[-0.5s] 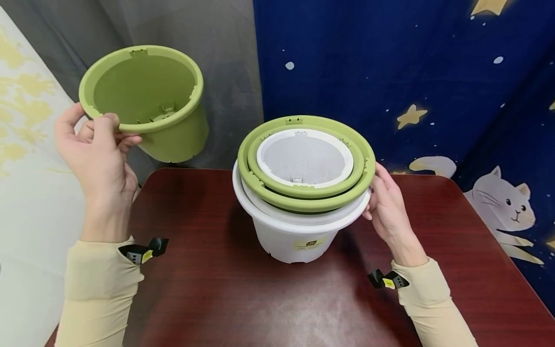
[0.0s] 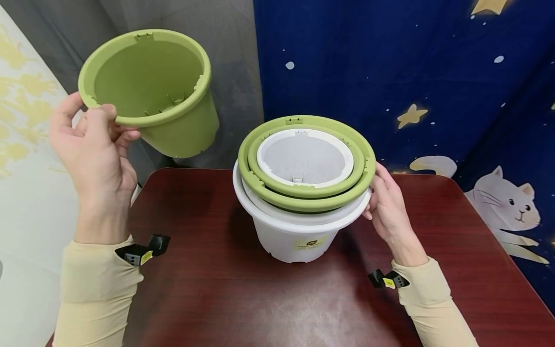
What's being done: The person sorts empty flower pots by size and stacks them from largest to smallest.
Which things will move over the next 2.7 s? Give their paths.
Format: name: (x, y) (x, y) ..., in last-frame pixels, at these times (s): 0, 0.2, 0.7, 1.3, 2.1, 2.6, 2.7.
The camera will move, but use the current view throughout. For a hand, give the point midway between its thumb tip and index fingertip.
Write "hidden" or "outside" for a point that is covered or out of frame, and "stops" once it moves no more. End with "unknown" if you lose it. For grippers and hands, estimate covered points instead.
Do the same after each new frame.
small green flower pot: (153, 93) (155, 92) (161, 84) (173, 74) (200, 68) (211, 66) hidden
left hand: (98, 99) (99, 97) (101, 89) (105, 79) (127, 69) (136, 63) unknown

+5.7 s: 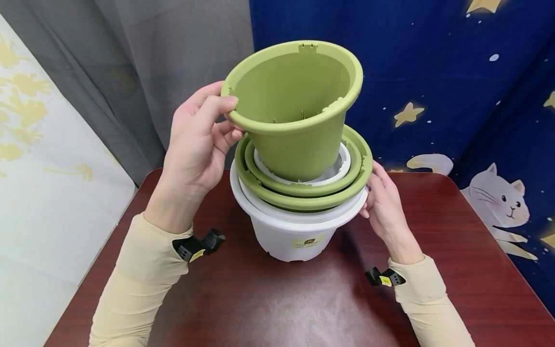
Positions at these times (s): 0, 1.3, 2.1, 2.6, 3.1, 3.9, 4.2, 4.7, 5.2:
small green flower pot: (293, 107) (304, 125) (304, 130) (305, 134) (305, 141) (305, 144) (305, 146) (304, 146) hidden
left hand: (231, 91) (251, 110) (254, 114) (257, 118) (260, 127) (260, 136) (258, 141) (258, 142) unknown

